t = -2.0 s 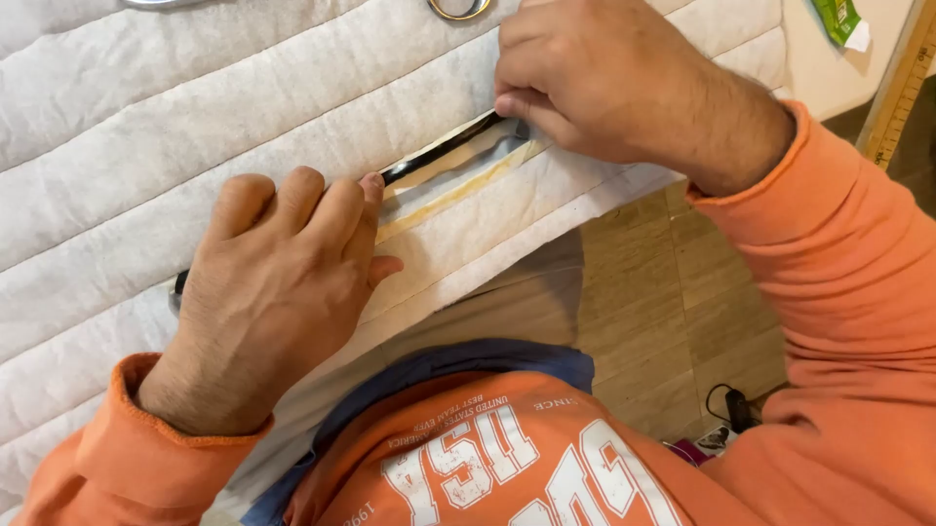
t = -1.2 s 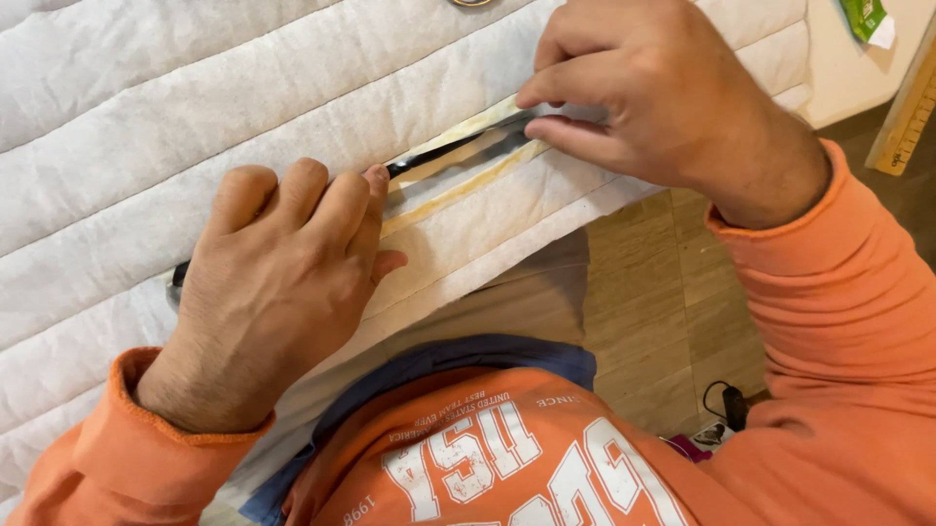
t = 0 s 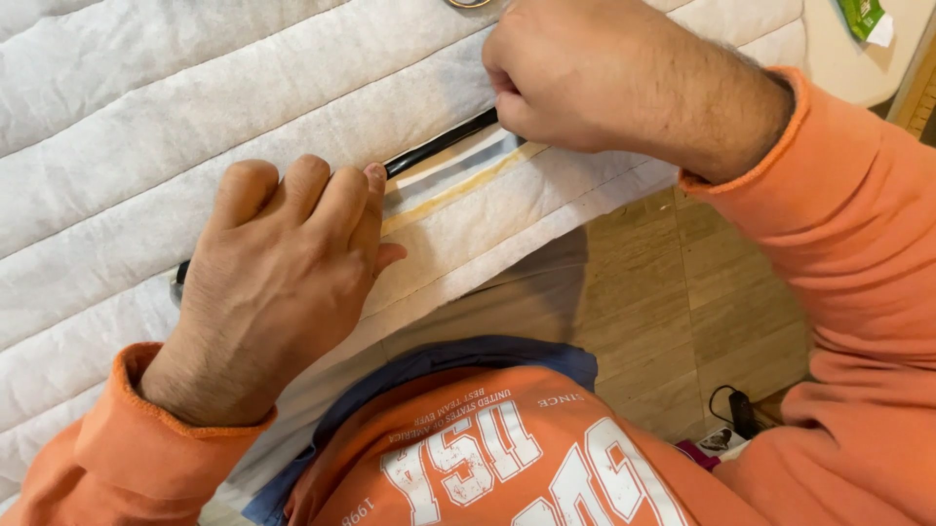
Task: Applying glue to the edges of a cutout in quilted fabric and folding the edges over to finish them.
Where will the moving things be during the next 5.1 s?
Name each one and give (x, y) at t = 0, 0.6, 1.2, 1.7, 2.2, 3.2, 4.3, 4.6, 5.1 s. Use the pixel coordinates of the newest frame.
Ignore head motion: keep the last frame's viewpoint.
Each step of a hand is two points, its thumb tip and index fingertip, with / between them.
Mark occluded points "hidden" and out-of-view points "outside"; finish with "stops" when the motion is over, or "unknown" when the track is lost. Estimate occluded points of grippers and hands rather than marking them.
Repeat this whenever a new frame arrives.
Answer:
black edge strip of quilted fabric: (390, 168) (389, 170) (355, 186) stops
left hand: (400, 237)/(371, 165) (389, 233)/(363, 170) (318, 211)/(306, 169) outside unknown
right hand: (523, 97)/(531, 105) (509, 110)/(561, 66) (597, 42)/(586, 1) (694, 196)/(664, 238) outside outside/(231, 448) outside/(69, 460) outside/(163, 520) outside

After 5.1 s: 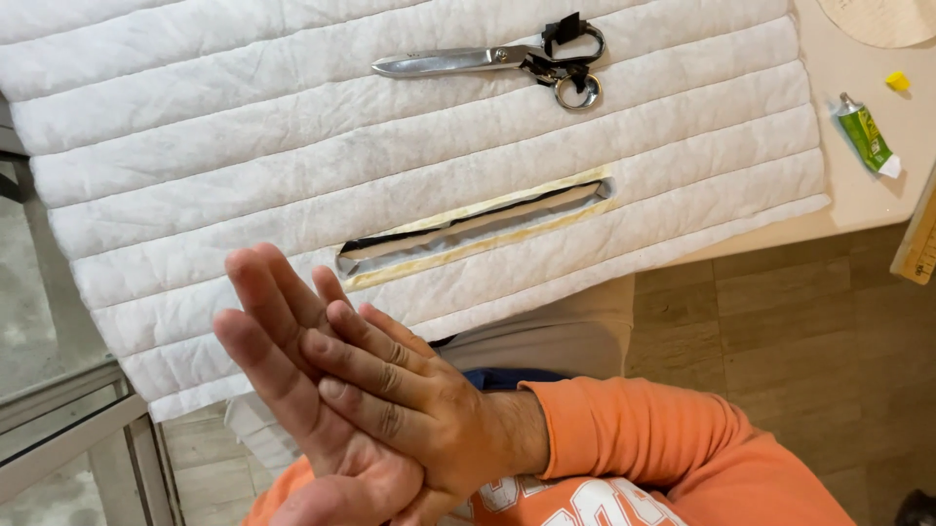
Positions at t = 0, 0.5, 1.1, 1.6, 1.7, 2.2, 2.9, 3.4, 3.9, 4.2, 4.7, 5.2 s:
black edge strip of quilted fabric: (472, 218) (472, 218) (472, 218) (460, 223) (464, 220) (445, 242) (447, 239) (445, 237) (446, 234) (440, 236) (448, 239) (441, 232)
left hand: (279, 519)/(224, 322) (488, 462)/(489, 369) (399, 374)/(428, 375) (277, 240)/(305, 227) (320, 232)/(327, 205) (374, 218)/(386, 219) (377, 214)/(399, 195) (372, 214)/(389, 201) (381, 204)/(389, 198) (395, 217)/(372, 184) (350, 242)/(367, 240) (372, 239)/(384, 238)
right hand: outside/(326, 392) (505, 408)/(398, 261) (589, 236)/(599, 255) (462, 197)/(447, 192) (442, 222)/(441, 193) (415, 208)/(412, 204) (437, 211)/(426, 193) (432, 202)/(428, 186) (428, 205)/(429, 180) (428, 203)/(429, 173) (436, 223)/(433, 164) (456, 189)/(445, 172)

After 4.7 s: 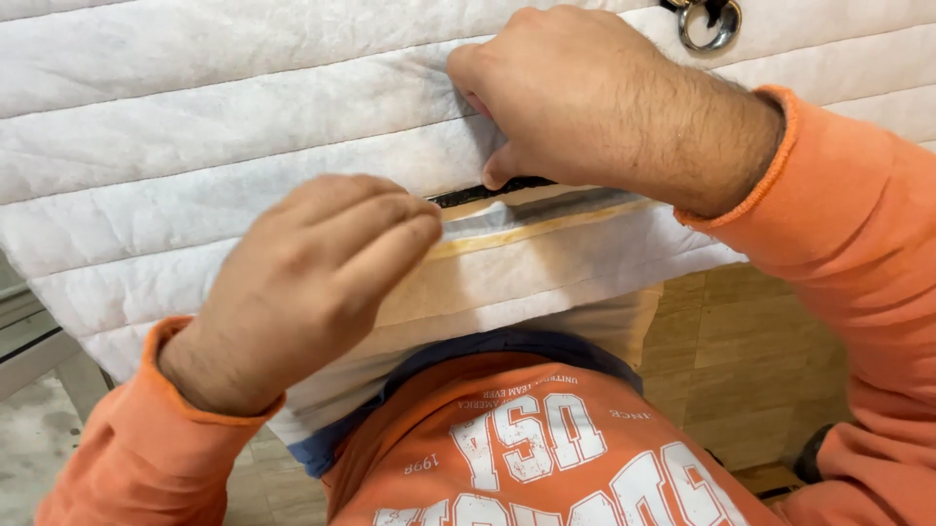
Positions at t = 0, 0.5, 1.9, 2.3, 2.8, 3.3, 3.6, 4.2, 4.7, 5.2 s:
black edge strip of quilted fabric: (483, 191) (489, 189) (498, 188) (506, 187) (535, 185) (556, 179) (554, 177) (545, 182) (537, 180) (522, 184)
left hand: (411, 231)/(430, 226) (432, 220)/(445, 218) (442, 214)/(447, 217) (455, 218)/(488, 189) (537, 267)/(523, 176) (537, 262)/(527, 170) (541, 258)/(532, 168) (535, 262)/(528, 174) (527, 261)/(520, 170) (509, 251)/(475, 183)
right hand: (493, 187)/(499, 106) (530, 148)/(519, 122) (599, 148)/(571, 124) (588, 141)/(577, 116) (583, 129)/(594, 110) (658, 155)/(658, 149) (639, 157)/(649, 164) (624, 159)/(663, 171) (658, 153)/(665, 163) (607, 161)/(685, 148)

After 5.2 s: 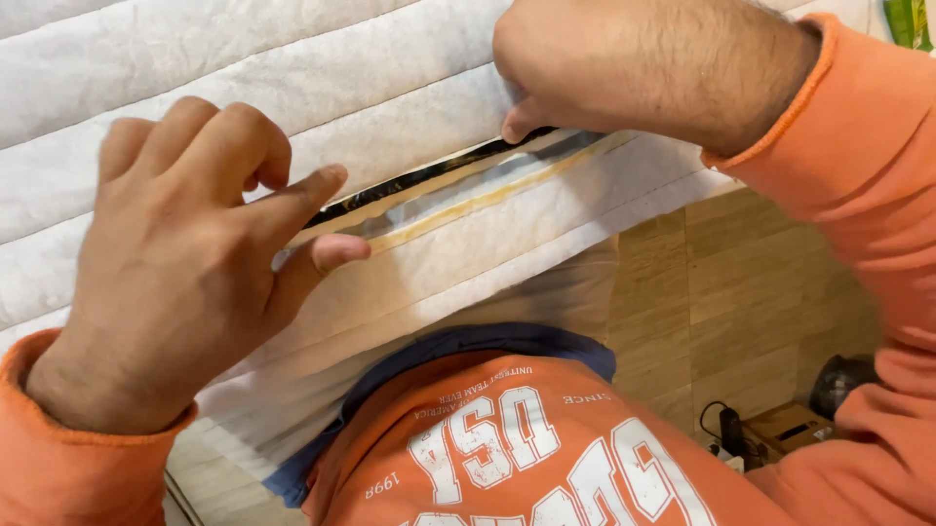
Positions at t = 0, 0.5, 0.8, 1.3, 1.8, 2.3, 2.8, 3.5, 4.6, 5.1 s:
black edge strip of quilted fabric: (424, 174) (498, 140) (503, 143) (503, 144) (513, 134) (551, 121) (494, 139) (435, 171) stops
left hand: (372, 247)/(336, 182) (496, 234)/(507, 146) (490, 222)/(503, 149) (493, 217)/(509, 146) (530, 252)/(509, 150) (599, 269)/(523, 130) (574, 243)/(526, 122) (59, 278)/outside (253, 361)/(289, 354) (276, 268)/(319, 249)
right hand: (506, 134)/(580, 107) (508, 121)/(562, 106) (580, 96)/(597, 84) (575, 95)/(587, 105) (583, 94)/(591, 109) (577, 77)/(596, 67) (585, 96)/(624, 76) (712, 4)/(724, 23) (583, 234)/(595, 241) (477, 156)/(456, 152)

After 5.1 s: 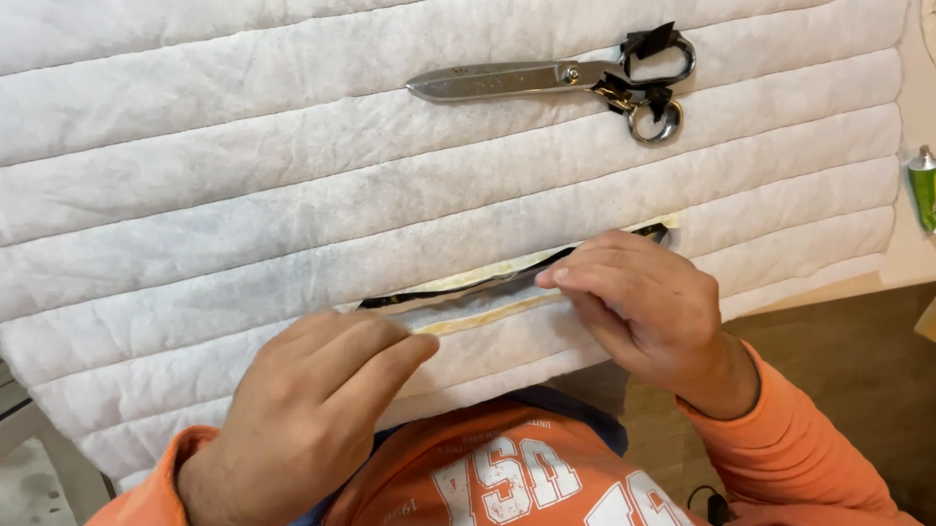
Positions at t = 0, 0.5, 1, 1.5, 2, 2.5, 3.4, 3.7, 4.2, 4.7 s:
black edge strip of quilted fabric: (512, 275) (509, 263) (511, 269) (522, 268) (515, 275) (489, 284) (496, 280) (492, 276) (497, 273) (481, 274)
left hand: (395, 360)/(427, 344) (483, 271)/(482, 283) (478, 265)/(469, 291) (489, 260)/(485, 278) (487, 261)/(479, 291) (440, 272)/(446, 276) (447, 263)/(445, 303) (440, 254)/(442, 300) (450, 255)/(459, 282) (430, 269)/(408, 250)
right hand: (570, 284)/(556, 281) (510, 268)/(515, 258) (516, 252)/(522, 263) (521, 234)/(525, 240) (516, 255)/(529, 261) (512, 253)/(522, 253) (514, 257)/(535, 259) (512, 257)/(532, 258) (512, 265)/(540, 258) (517, 256)/(529, 217)

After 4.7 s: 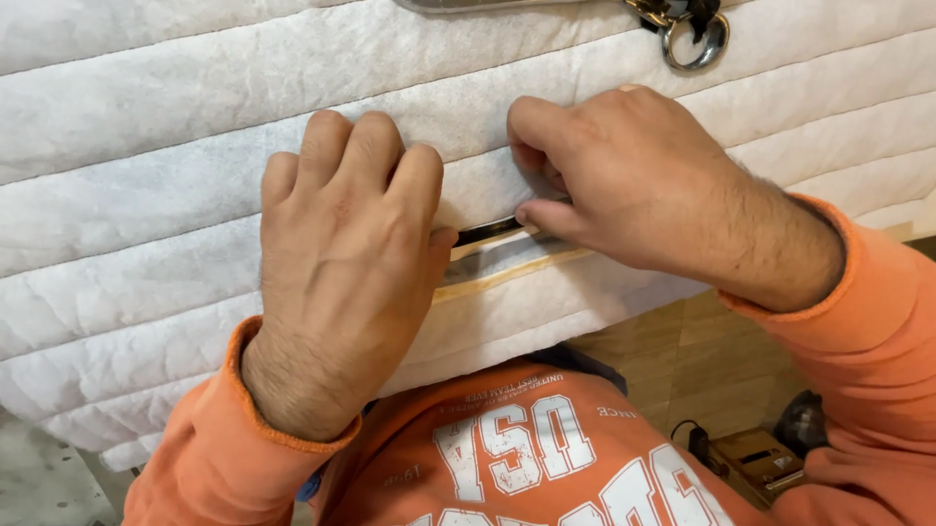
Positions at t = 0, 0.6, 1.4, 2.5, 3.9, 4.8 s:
black edge strip of quilted fabric: (488, 231) (477, 237) (527, 232) (509, 229) (519, 223) (501, 234)
left hand: (432, 228)/(407, 207) (436, 324)/(445, 295) (417, 344)/(440, 335) (486, 274)/(495, 255) (488, 250)/(476, 283) (451, 300)/(495, 257)
right hand: (530, 211)/(546, 165) (523, 213)/(540, 162) (643, 202)/(637, 190) (528, 218)/(540, 210) (547, 193)/(584, 195) (559, 265)/(531, 223)

